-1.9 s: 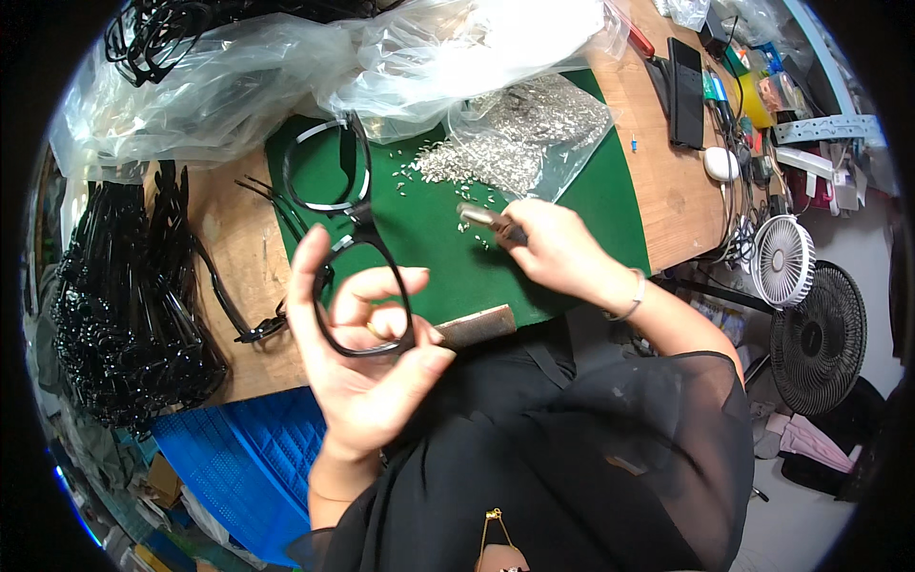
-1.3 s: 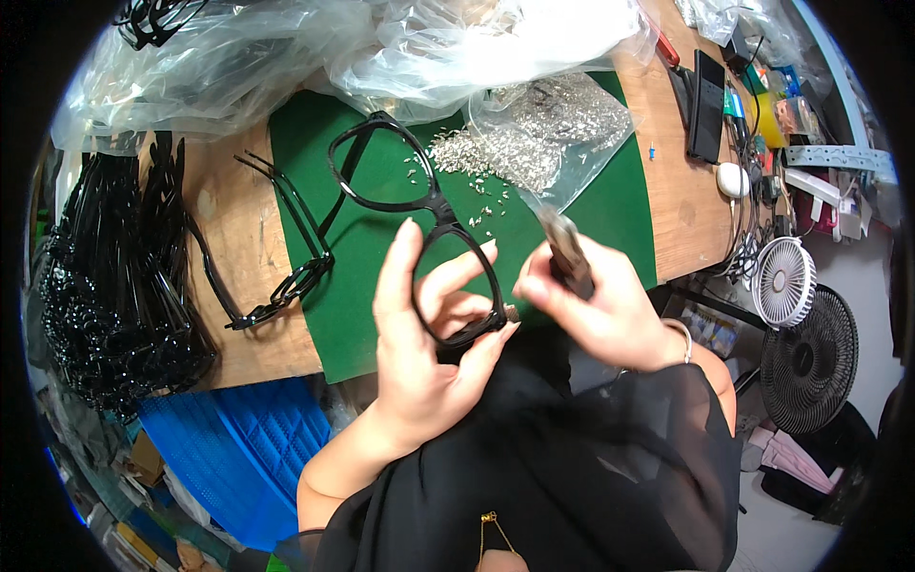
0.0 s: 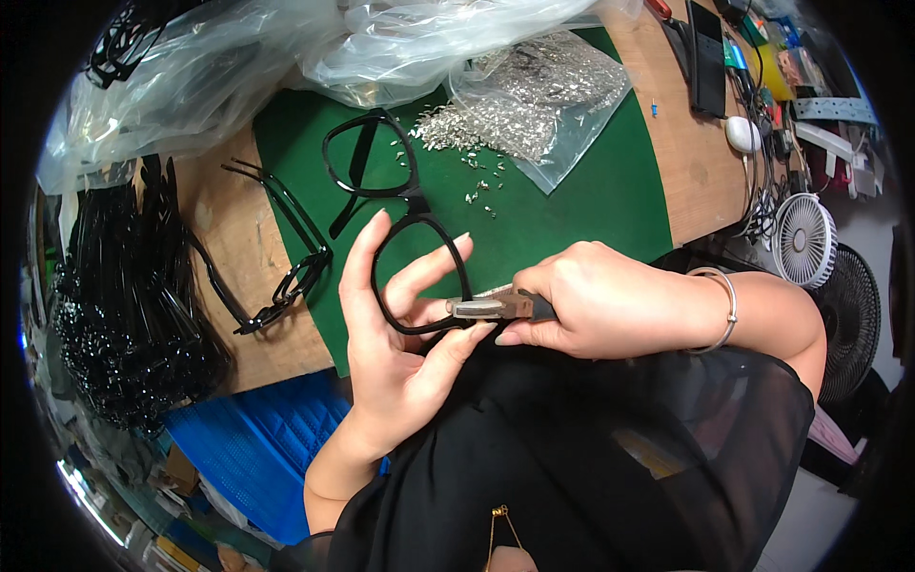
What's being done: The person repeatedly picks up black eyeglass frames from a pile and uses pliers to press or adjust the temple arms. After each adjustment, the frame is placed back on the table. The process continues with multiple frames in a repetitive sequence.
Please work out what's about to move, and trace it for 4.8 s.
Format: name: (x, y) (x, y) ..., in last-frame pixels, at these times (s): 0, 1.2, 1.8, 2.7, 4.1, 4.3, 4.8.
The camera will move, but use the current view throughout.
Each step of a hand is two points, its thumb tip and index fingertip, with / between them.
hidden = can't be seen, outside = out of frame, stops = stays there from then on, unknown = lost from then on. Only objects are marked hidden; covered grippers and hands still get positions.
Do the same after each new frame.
metal pliers with dark handles: (512, 306) (568, 235) (561, 217) (593, 239) (507, 266) (509, 258) (529, 258)
black eyeglass frame: (415, 203) (484, 298) (482, 309) (468, 314) (282, 281) (280, 284) (275, 293)
left hand: (486, 325)/(377, 213) (523, 328)/(478, 256) (516, 348)/(482, 276) (513, 373)/(481, 287) (318, 273)/(293, 238) (289, 175)/(256, 140) unknown
right hand: (514, 341)/(550, 313) (503, 261)/(517, 251) (496, 274)/(497, 246) (528, 294)/(518, 250) (502, 292)/(510, 264) (504, 282)/(505, 257) (525, 281)/(523, 255)

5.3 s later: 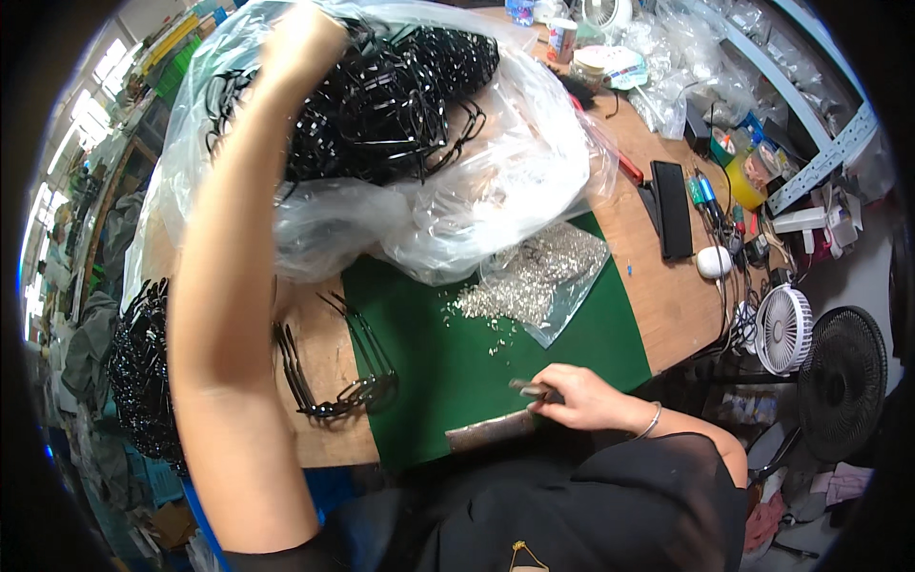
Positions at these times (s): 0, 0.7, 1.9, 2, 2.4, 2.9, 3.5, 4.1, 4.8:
metal pliers with dark handles: (545, 392) (530, 357) (563, 373) (564, 374) (533, 367) (517, 420) (537, 380) (510, 329) (529, 348)
black eyeglass frame: (347, 31) (423, 333) (470, 334) (471, 334) (481, 332) (462, 350) (436, 356) (458, 390) (502, 408)
left hand: (328, 21)/(317, 34) (454, 410)/(387, 339) (525, 407)/(455, 344) (525, 406)/(457, 346) (518, 413)/(454, 344) (494, 428)/(436, 355) (480, 433)/(420, 349) (456, 431)/(452, 411) (519, 430)/(496, 383)
right hand: (535, 407)/(538, 390) (543, 369)/(539, 348) (523, 393)/(532, 388) (523, 393)/(532, 386) (507, 398)/(513, 394) (517, 440)/(532, 422) (532, 401)/(542, 388) (524, 336)/(524, 325) (501, 377)/(506, 374)

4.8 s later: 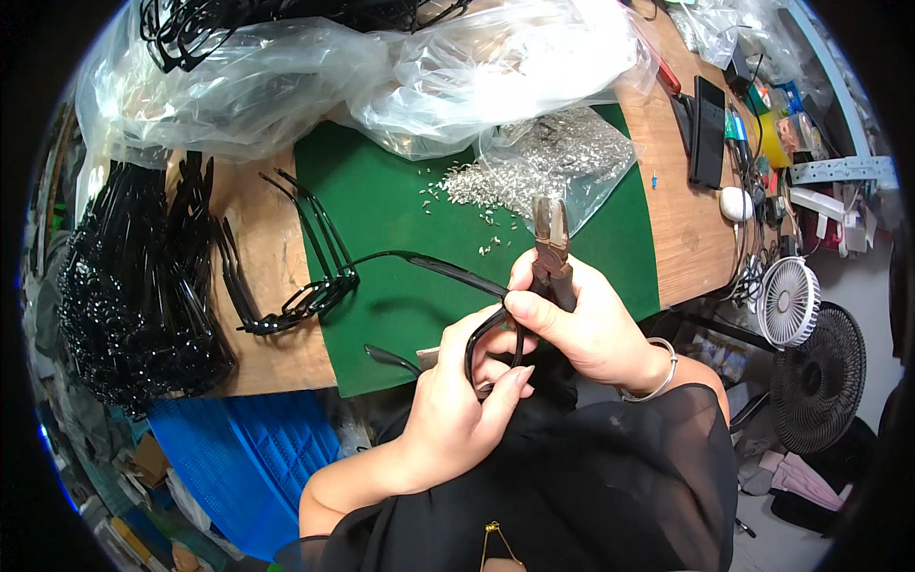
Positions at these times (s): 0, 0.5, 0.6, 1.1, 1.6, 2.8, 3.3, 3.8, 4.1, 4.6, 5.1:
metal pliers with dark handles: (553, 262) (527, 360) (522, 365) (536, 344) (511, 310) (520, 300) (502, 271) (512, 266) (592, 306) (554, 289) (529, 361)
black eyeglass frame: (493, 329) (469, 383) (475, 392) (439, 399) (304, 297) (308, 290) stops
black eyeglass frame: hidden hidden hidden hidden hidden (337, 177) (427, 248) (424, 241) (475, 234) (474, 235) (457, 256)
left hand: (522, 370)/(496, 303) (495, 428)/(487, 372) (493, 429)/(486, 384) (461, 413)/(462, 382) (351, 304)/(339, 259) (248, 364)/(265, 203) (454, 351)/(383, 276) (483, 367)/(373, 246) (533, 340)/(459, 247) (526, 348)/(441, 243) (502, 375)/(427, 258)
right hand: (511, 300)/(514, 293) (524, 376)/(521, 349) (523, 379)/(525, 351) (528, 359)/(533, 334) (504, 331)/(513, 309) (533, 311)/(526, 262) (524, 278)/(517, 264) (526, 276)/(524, 264) (541, 327)/(551, 320) (515, 336)/(519, 329) (525, 391)/(539, 364)

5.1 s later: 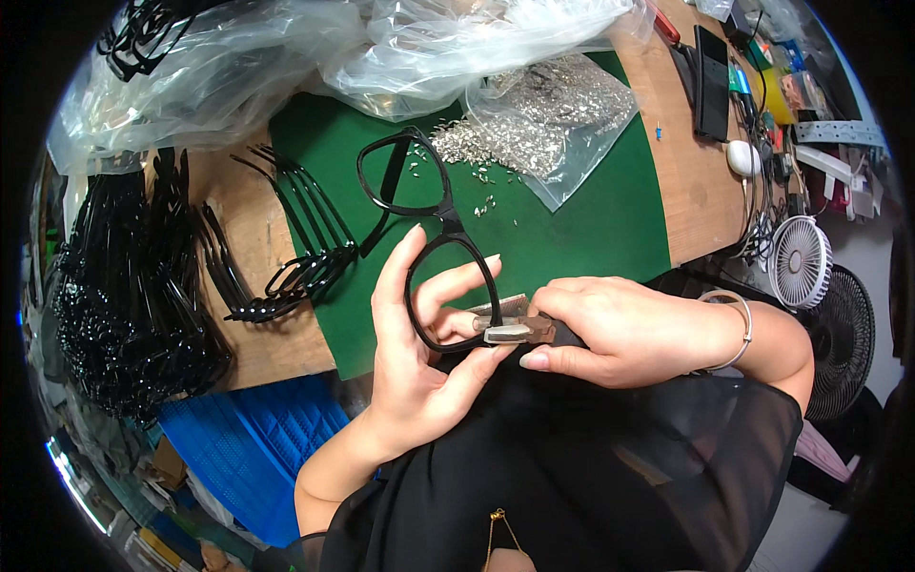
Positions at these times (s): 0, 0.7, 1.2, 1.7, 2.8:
metal pliers with dark handles: (536, 330) (531, 266) (487, 195) (553, 225) (555, 246)
black eyeglass frame: (448, 219) (432, 203) (411, 278) (469, 307) (492, 318)
left hand: (507, 348)/(412, 223) (485, 328)/(406, 204) (465, 382)/(359, 239) (496, 350)/(468, 283) (529, 359)/(496, 285)
right hand: (534, 364)/(547, 332) (528, 289)/(539, 265) (501, 216)/(511, 203) (517, 249)/(528, 238) (507, 279)/(506, 272)

